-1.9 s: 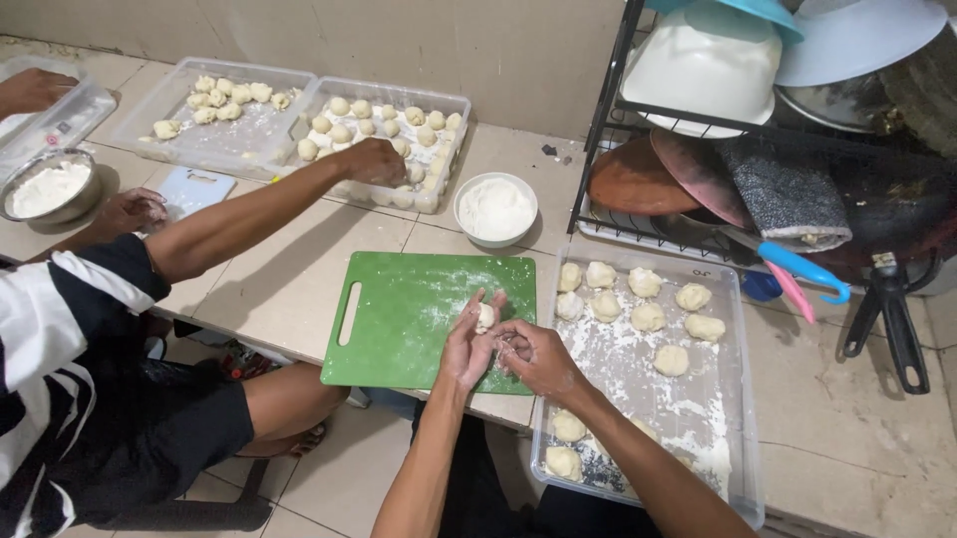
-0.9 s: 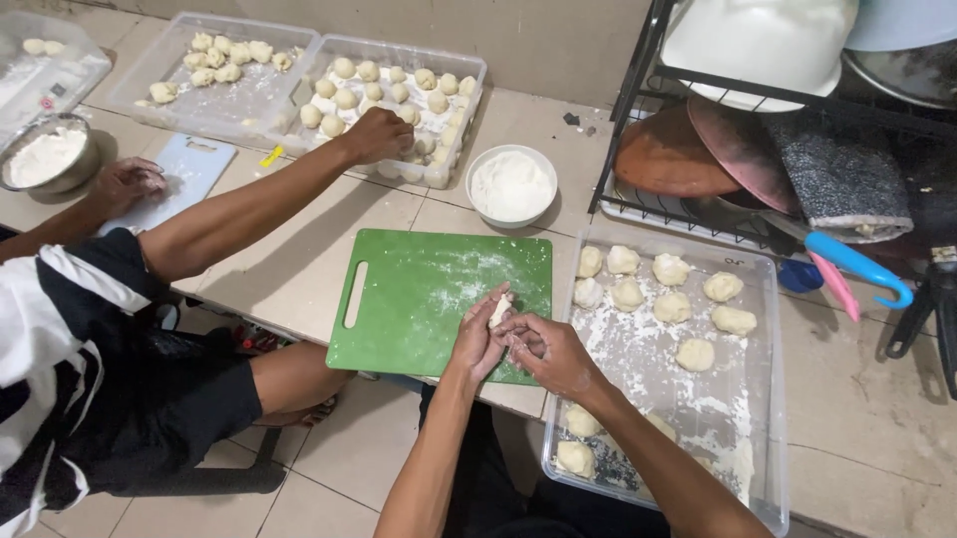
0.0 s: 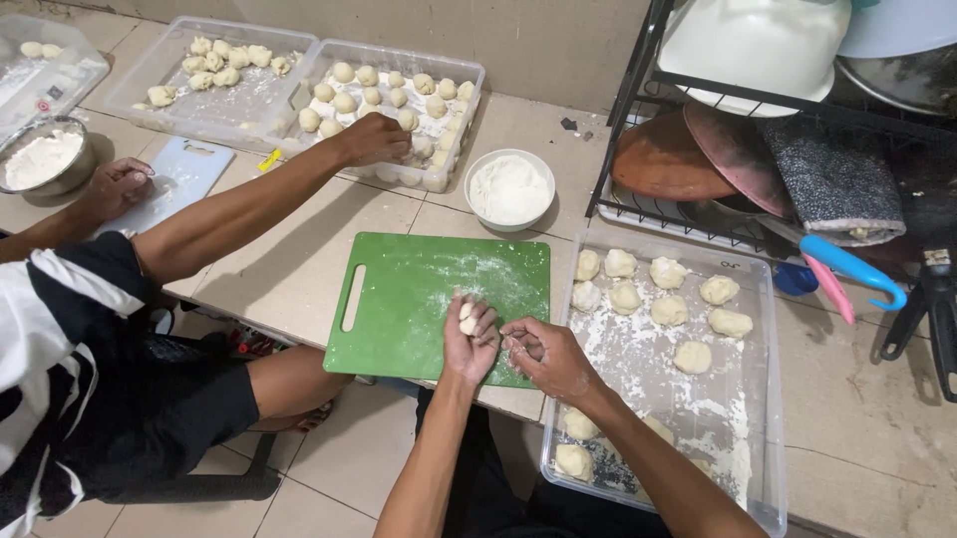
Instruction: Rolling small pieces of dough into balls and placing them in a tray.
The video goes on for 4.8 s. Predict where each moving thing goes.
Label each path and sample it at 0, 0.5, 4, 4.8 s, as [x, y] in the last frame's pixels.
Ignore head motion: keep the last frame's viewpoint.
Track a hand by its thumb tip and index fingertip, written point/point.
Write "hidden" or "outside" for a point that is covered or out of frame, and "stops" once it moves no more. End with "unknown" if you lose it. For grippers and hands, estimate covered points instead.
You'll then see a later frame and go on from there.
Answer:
small dough ball: [468, 318] [498, 341] hidden [466, 307]
left hand: [460, 294]/[472, 302] [493, 302]/[499, 318] [479, 425]/[480, 348] [462, 282]/[479, 278]
right hand: [509, 342]/[501, 329] [510, 340]/[503, 318] [502, 400]/[506, 323] [499, 405]/[490, 362]

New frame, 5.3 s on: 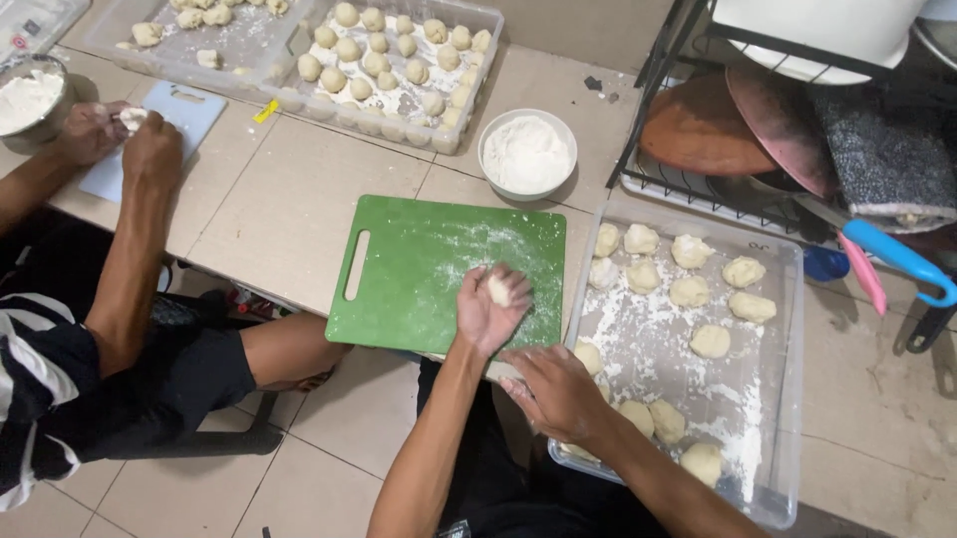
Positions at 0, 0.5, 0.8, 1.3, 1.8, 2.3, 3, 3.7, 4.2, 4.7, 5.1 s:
right hand: [505, 387]/[500, 358] [503, 385]/[502, 360] [504, 386]/[502, 363] [503, 383]/[503, 360] [503, 383]/[503, 360] [506, 378]/[503, 356] [529, 356]/[517, 327] [501, 382]/[503, 372] stops

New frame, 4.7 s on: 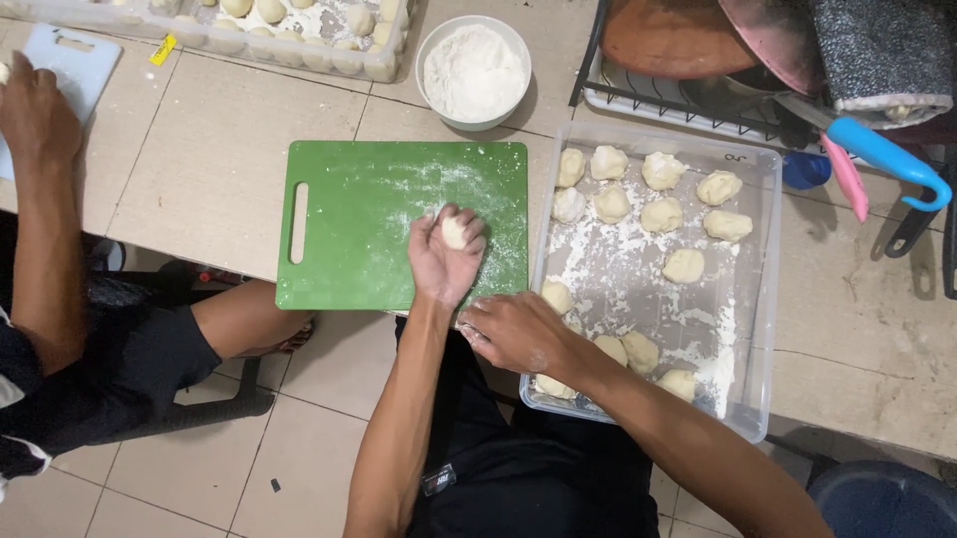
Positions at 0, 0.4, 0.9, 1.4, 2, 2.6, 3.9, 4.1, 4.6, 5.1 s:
small dough ball: [455, 232] [442, 241] [460, 228] [442, 248] [458, 234] [370, 77] hidden hidden hidden hidden
pale lump of dough: [683, 266] [683, 266] [683, 266] [683, 266] [683, 266] [683, 266] [683, 266] [688, 261] [688, 209] [613, 219]
left hand: [438, 207]/[447, 218] [431, 209]/[441, 225] [447, 213]/[453, 194] [427, 206]/[438, 245] [457, 212]/[460, 201] [386, 92]/[383, 39] [647, 229]/[661, 209] [665, 280]/[682, 256] [687, 205]/[699, 193] [615, 224]/[604, 194]
right hand: [468, 334]/[469, 322] [466, 334]/[467, 322] [467, 334]/[469, 322] [468, 334]/[468, 318] [474, 305]/[466, 296] [475, 319]/[464, 298] [465, 326]/[476, 323] [476, 334]/[485, 326] [466, 348]/[469, 329] [620, 246]/[628, 197]

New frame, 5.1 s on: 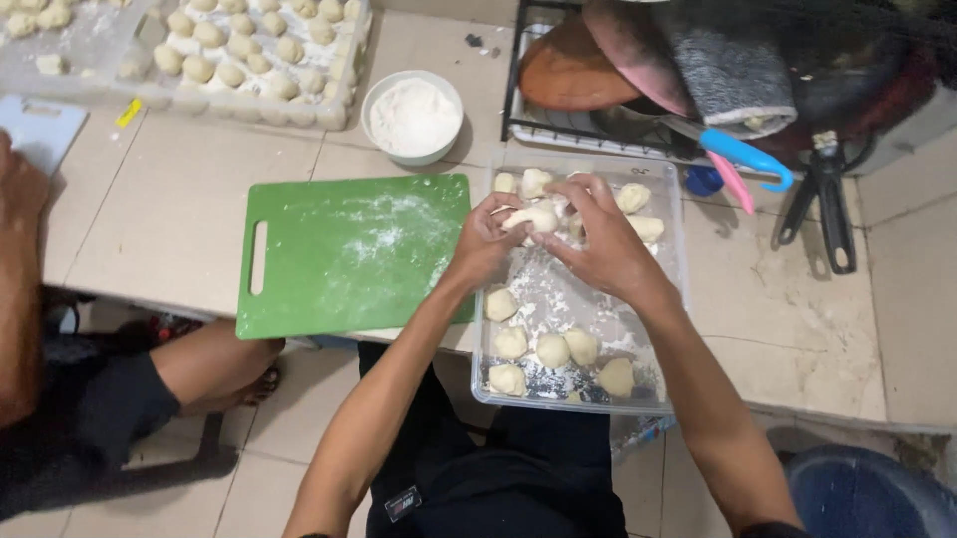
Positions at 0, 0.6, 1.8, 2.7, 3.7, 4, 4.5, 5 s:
pale lump of dough: [531, 220] [538, 221] [539, 221] [513, 212] [424, 142] [409, 129] stops
left hand: [536, 226]/[525, 203] [533, 222]/[528, 202] [529, 222]/[533, 202] [513, 213]/[515, 194] [384, 237]/[391, 225] [384, 248]/[378, 221] stops
right hand: [539, 241]/[541, 200] [548, 222]/[544, 210] [544, 234]/[545, 210] [521, 243]/[527, 184] [438, 162]/[437, 131] [417, 121]/[413, 113] [418, 139]/[421, 135] [412, 120]/[419, 118]

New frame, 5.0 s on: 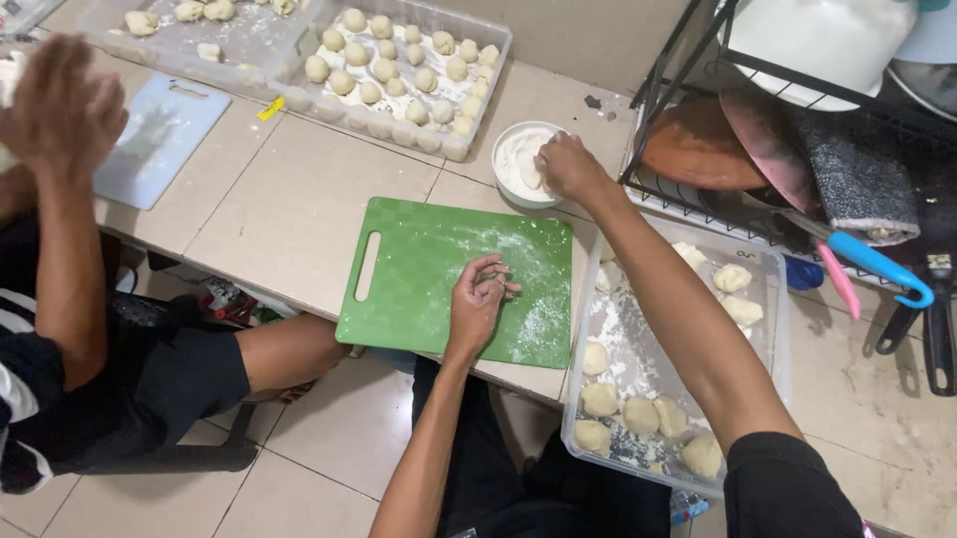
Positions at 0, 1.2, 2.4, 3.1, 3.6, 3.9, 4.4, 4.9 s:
pale lump of dough: [532, 173] [555, 145] [565, 172] [555, 304] [550, 302] [554, 301] [551, 310] [558, 312]
left hand: [502, 278]/[499, 256] [499, 277]/[500, 261] [499, 277]/[500, 260] [546, 302]/[559, 296] [547, 305]/[544, 289] [548, 307]/[544, 291] [551, 308]/[558, 296] [560, 308]/[558, 324]
right hand: [537, 165]/[541, 164] [555, 134]/[546, 140] [562, 173]/[548, 158] [572, 316]/[551, 292] [563, 319]/[558, 269] [565, 320]/[558, 263] [556, 314]/[550, 299] [551, 337]/[545, 282]

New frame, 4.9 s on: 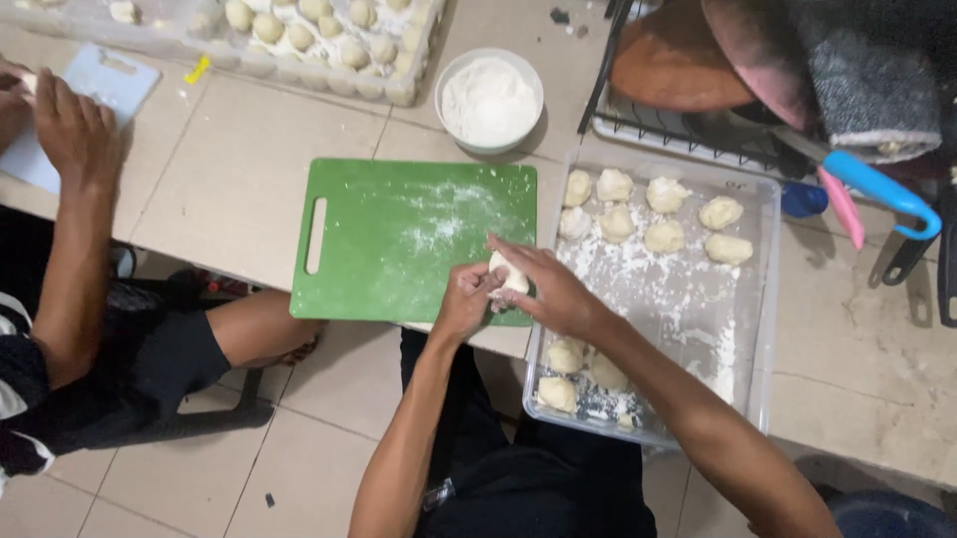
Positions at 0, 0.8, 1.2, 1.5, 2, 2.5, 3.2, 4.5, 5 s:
pale lump of dough: [508, 275] [543, 266] [556, 262] [539, 250] [523, 260] [521, 155] [485, 81] [519, 244] [522, 253]
left hand: [511, 270]/[511, 287] [467, 244]/[491, 239] [469, 245]/[493, 239] [473, 247]/[491, 239] [476, 251]/[489, 238] stops
right hand: [502, 302]/[491, 243] [544, 222]/[536, 249] [560, 220]/[549, 251] [552, 225]/[538, 237] [527, 275]/[514, 237] [517, 165]/[523, 143] [486, 79]/[483, 68] [512, 240]/[506, 225] [535, 240]/[510, 230]

